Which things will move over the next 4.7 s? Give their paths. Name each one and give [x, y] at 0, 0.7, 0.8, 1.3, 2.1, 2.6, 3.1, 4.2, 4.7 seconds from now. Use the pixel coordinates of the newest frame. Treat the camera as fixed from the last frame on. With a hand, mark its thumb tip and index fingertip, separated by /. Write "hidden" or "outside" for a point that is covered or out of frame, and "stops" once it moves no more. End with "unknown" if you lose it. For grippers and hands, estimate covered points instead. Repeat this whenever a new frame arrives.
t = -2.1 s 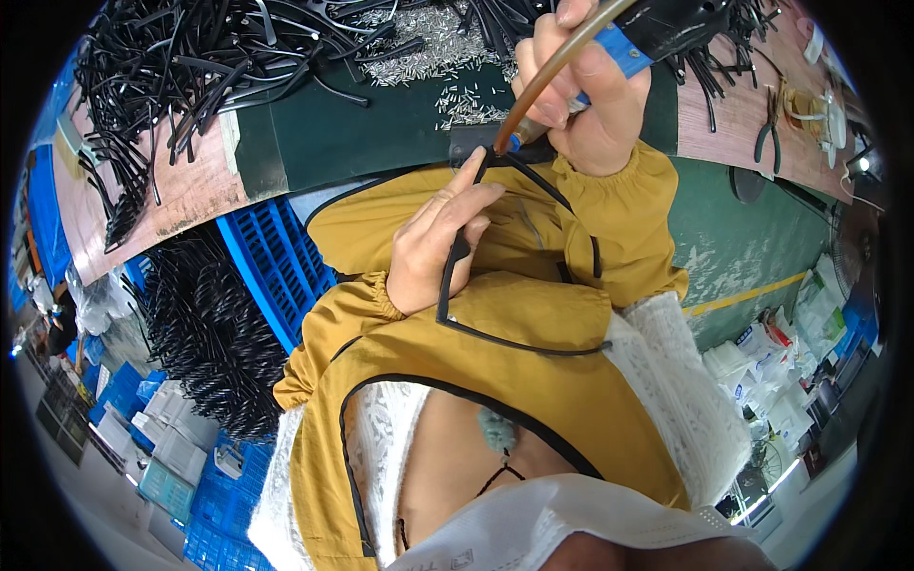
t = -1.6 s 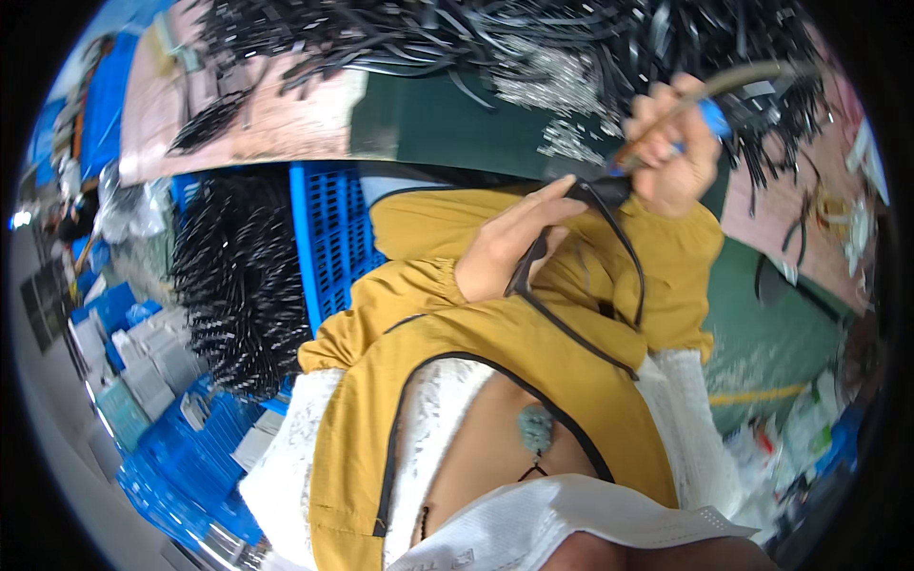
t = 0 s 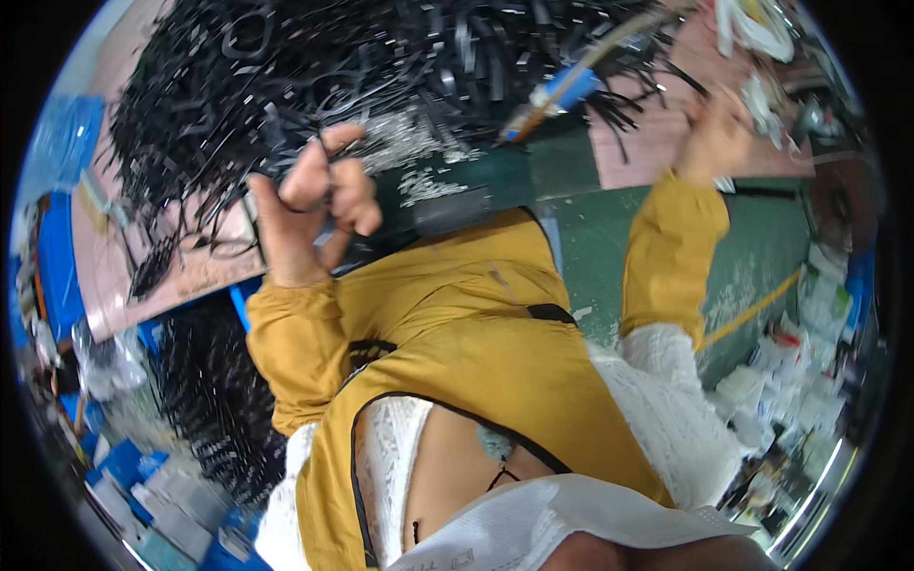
black eyeglass frame: [317, 193] [404, 270] [410, 271] [375, 248] [354, 238] [355, 232] [364, 232] [439, 278] [425, 275]
black temple arm: hidden [509, 176] [508, 173] [476, 193] [460, 260] [461, 252] [454, 257] [451, 274] [435, 266]
black temple arm: hidden hidden hidden hidden hidden hidden [422, 70] [455, 171] [435, 177]
left hand: [223, 176]/[368, 124] [437, 274]/[395, 242] [446, 277]/[406, 243] [396, 243]/[364, 215] [318, 209]/[374, 195] [323, 204]/[377, 194] [323, 196]/[384, 188] [440, 249]/[474, 238] [422, 233]/[453, 210]
right hand: [715, 87]/[716, 87] [459, 191]/[458, 184] [460, 195]/[458, 187] [449, 221]/[431, 200] [301, 55]/[277, 53] [262, 68]/[252, 69] [398, 28]/[382, 31] [442, 193]/[442, 185] [489, 182]/[479, 173]

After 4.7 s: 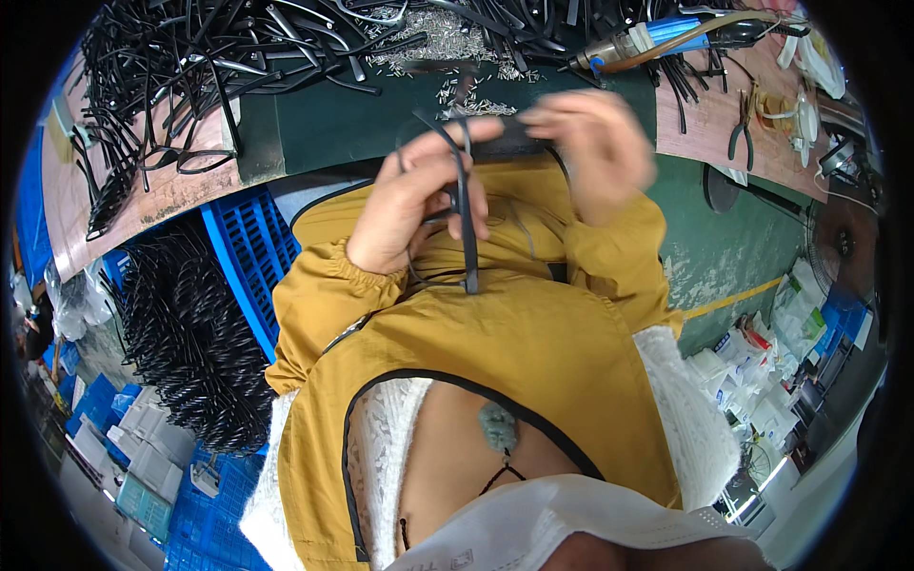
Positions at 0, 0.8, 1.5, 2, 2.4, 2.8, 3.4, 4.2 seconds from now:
blue electric screwdriver: [671, 36] [636, 45] [613, 107] [629, 50] [627, 54] [623, 64] [604, 54] [669, 49]
black eyeglass frame: [451, 208] [480, 218] [487, 225] [458, 211] [466, 191] [467, 222] [465, 225] [156, 179]
black temple arm: [466, 200] [483, 225] [462, 225] [457, 218] [555, 270] [531, 324] [535, 319] hidden
black temple arm: [479, 92] [438, 97] [406, 113] [437, 98] [504, 147] [559, 195] [550, 194] hidden
left hand: [458, 156]/[494, 136] [482, 168]/[504, 168] [493, 169]/[506, 168] [435, 162]/[489, 152] [481, 172]/[496, 149] [471, 200]/[494, 167] [481, 204]/[493, 182] [142, 180]/[105, 173]
right hand: [560, 111]/[551, 97] [691, 14]/outside [649, 124]/[601, 78] [693, 26]/[664, 11] [667, 19]/outside [654, 37]/outside [620, 27]/[578, 26] [695, 48]/[663, 20]

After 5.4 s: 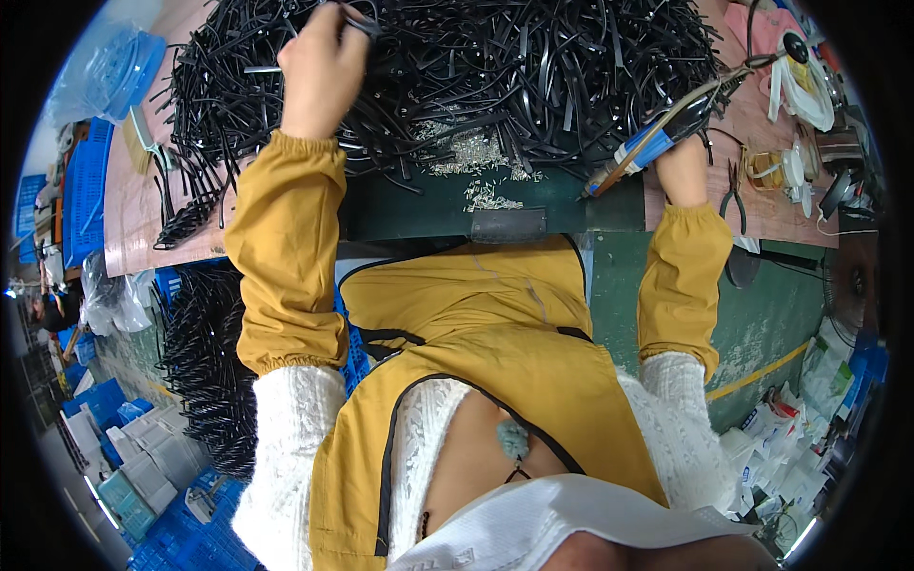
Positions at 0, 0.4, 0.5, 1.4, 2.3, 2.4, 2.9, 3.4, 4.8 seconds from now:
black eyeglass frame: [357, 23] [457, 165] [479, 202] [461, 267] [415, 232] [421, 232] [488, 288] stops
black temple arm: hidden hidden [517, 228] [564, 191] [477, 271] [474, 269] [501, 288] [508, 292] [501, 295]
black temple arm: hidden hidden hidden hidden [453, 120] [492, 141] [548, 198] [541, 200] [529, 186]
left hand: [351, 31]/[352, 18] [497, 165]/[486, 136] [506, 196]/[504, 185] [490, 280]/[456, 246] [388, 198]/[431, 201] [398, 198]/[443, 204] [498, 261]/[526, 252] [502, 259]/[530, 256] [501, 261]/[525, 249]
right hand: [661, 135]/[662, 132] [583, 268]/[579, 260] [545, 274]/[536, 257] [520, 206]/[523, 198] [457, 96]/[455, 76] [498, 135]/[497, 126] [518, 212]/[522, 204] [514, 216]/[518, 210] [511, 207]/[511, 200]

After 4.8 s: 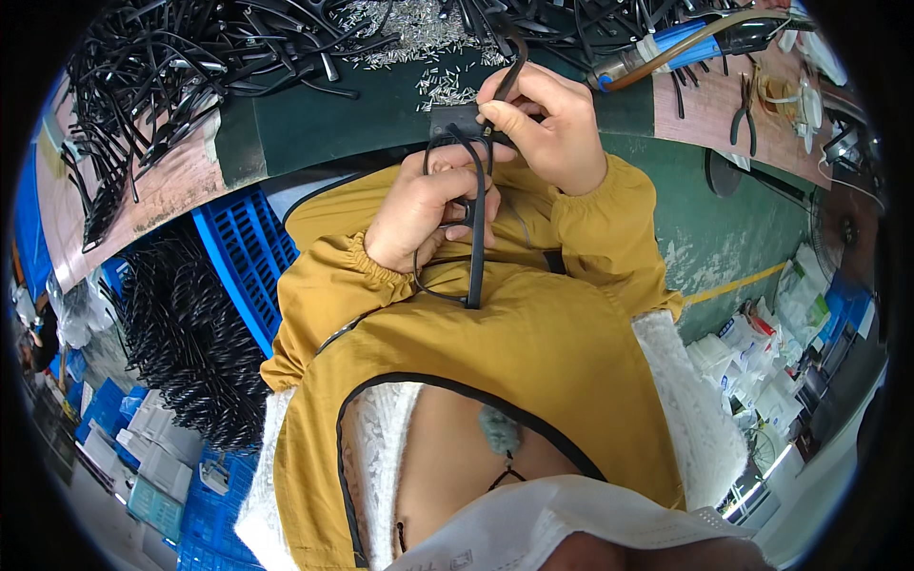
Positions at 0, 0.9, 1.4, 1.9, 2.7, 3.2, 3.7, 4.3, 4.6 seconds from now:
blue electric screwdriver: [683, 43] [633, 19] [651, 102] [634, 65] [625, 42] [655, 66] [639, 59] [646, 36] [646, 36]
black eyeglass frame: [464, 214] [446, 211] [485, 217] [484, 217] [447, 214] [446, 211] [431, 173] [446, 122] [410, 134]
black temple arm: [478, 221] [452, 217] [453, 225] [461, 230] [509, 322] [506, 318] [339, 316] [300, 86] [317, 130]
black temple arm: [510, 74] [343, 98] [395, 97] [456, 112] [545, 187] [521, 204] [507, 211] [551, 191] [593, 139]
left hand: [476, 177]/[507, 158] [443, 162]/[478, 153] [490, 155]/[503, 155] [490, 160]/[508, 164] [467, 183]/[483, 164] [472, 189]/[479, 158] [445, 180]/[463, 157] [443, 111]/[467, 92] [416, 118]/[415, 87]
right hand: [485, 103]/[484, 94] outside [617, 85]/[624, 47] [616, 54]/[609, 38] outside [652, 9]/[646, 1] [629, 2]/outside [522, 187]/[542, 148] [543, 125]/[541, 120]

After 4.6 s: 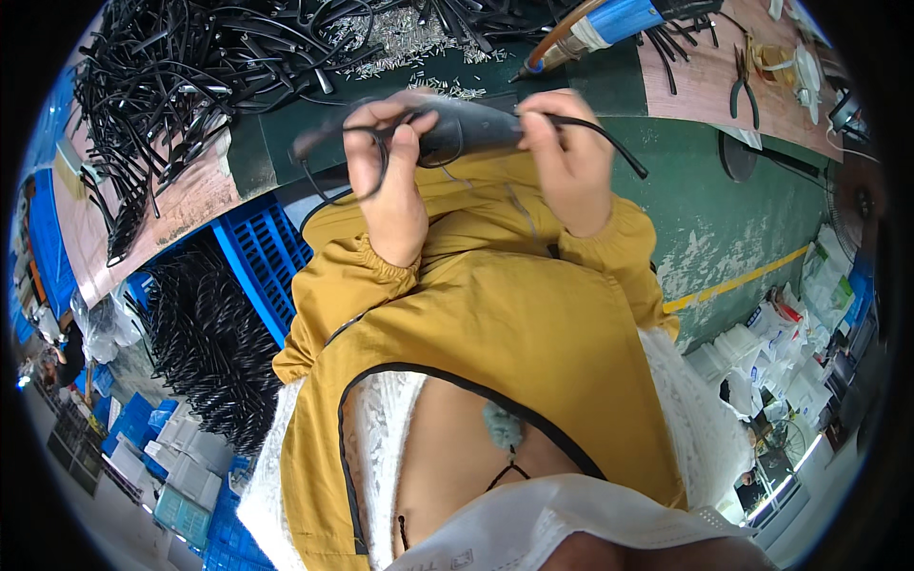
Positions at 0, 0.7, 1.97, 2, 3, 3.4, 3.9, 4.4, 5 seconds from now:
blue electric screwdriver: [621, 19] [621, 19] [621, 19] [621, 19] [597, 7] [618, 16] [581, 30] [580, 25] [548, 8]
black eyeglass frame: [400, 136] [421, 180] [402, 137] [412, 136] [369, 126] [416, 158] [443, 202] [442, 204] [444, 210]
black temple arm: [314, 140] [482, 261] [409, 118] [427, 117] [377, 101] [521, 191] [517, 295] [515, 301] [524, 311]
black temple arm: [578, 123] [561, 104] hidden hidden hidden hidden [541, 169] [536, 168] [528, 167]
left hand: [404, 120]/[400, 92] [467, 192]/[420, 144] [403, 81]/[436, 71] [423, 78]/[460, 70] [345, 77]/[385, 61] [445, 131]/[436, 95] [459, 181]/[472, 148] [455, 187]/[471, 155] [454, 188]/[472, 159]
right hand: [527, 114]/[525, 110] [509, 98]/[504, 96] [651, 39]/[640, 11] [663, 17]/outside outside outside outside outside outside

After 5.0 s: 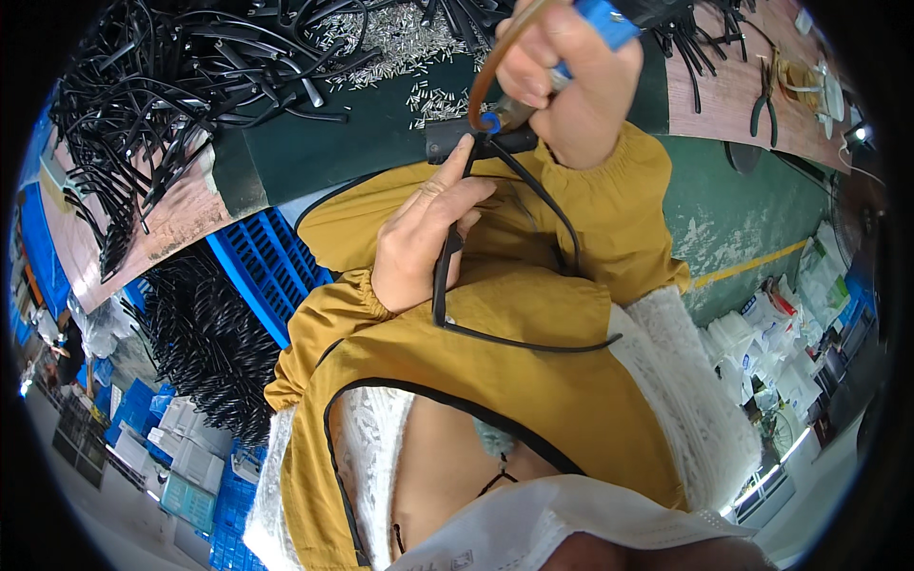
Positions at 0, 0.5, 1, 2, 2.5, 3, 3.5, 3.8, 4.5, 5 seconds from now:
blue electric screwdriver: [593, 31] [650, 103] [686, 24] [693, 27] stops
black eyeglass frame: [451, 237] [463, 224] [139, 224] hidden hidden hidden hidden hidden hidden hidden
black temple arm: [531, 345] [541, 298] hidden hidden hidden hidden hidden hidden hidden hidden
black eyeglass frame: hidden hidden hidden hidden [292, 177] [369, 176] [425, 225] [436, 228] [433, 228] [330, 197]
black temple arm: hidden hidden hidden [751, 26] [768, 82] [623, 108] [545, 85] [526, 94] [514, 115] [476, 99]
left hand: [461, 209]/[483, 185] [451, 204]/[474, 185] [152, 216]/[119, 236] unknown
right hand: outside/[556, 7] [637, 60]/[609, 42] outside [717, 20]/[720, 6] [705, 1]/outside [563, 102]/[608, 46] [480, 118]/[483, 104] [470, 118]/[477, 104] [471, 123]/[476, 114] [471, 139]/[438, 90]

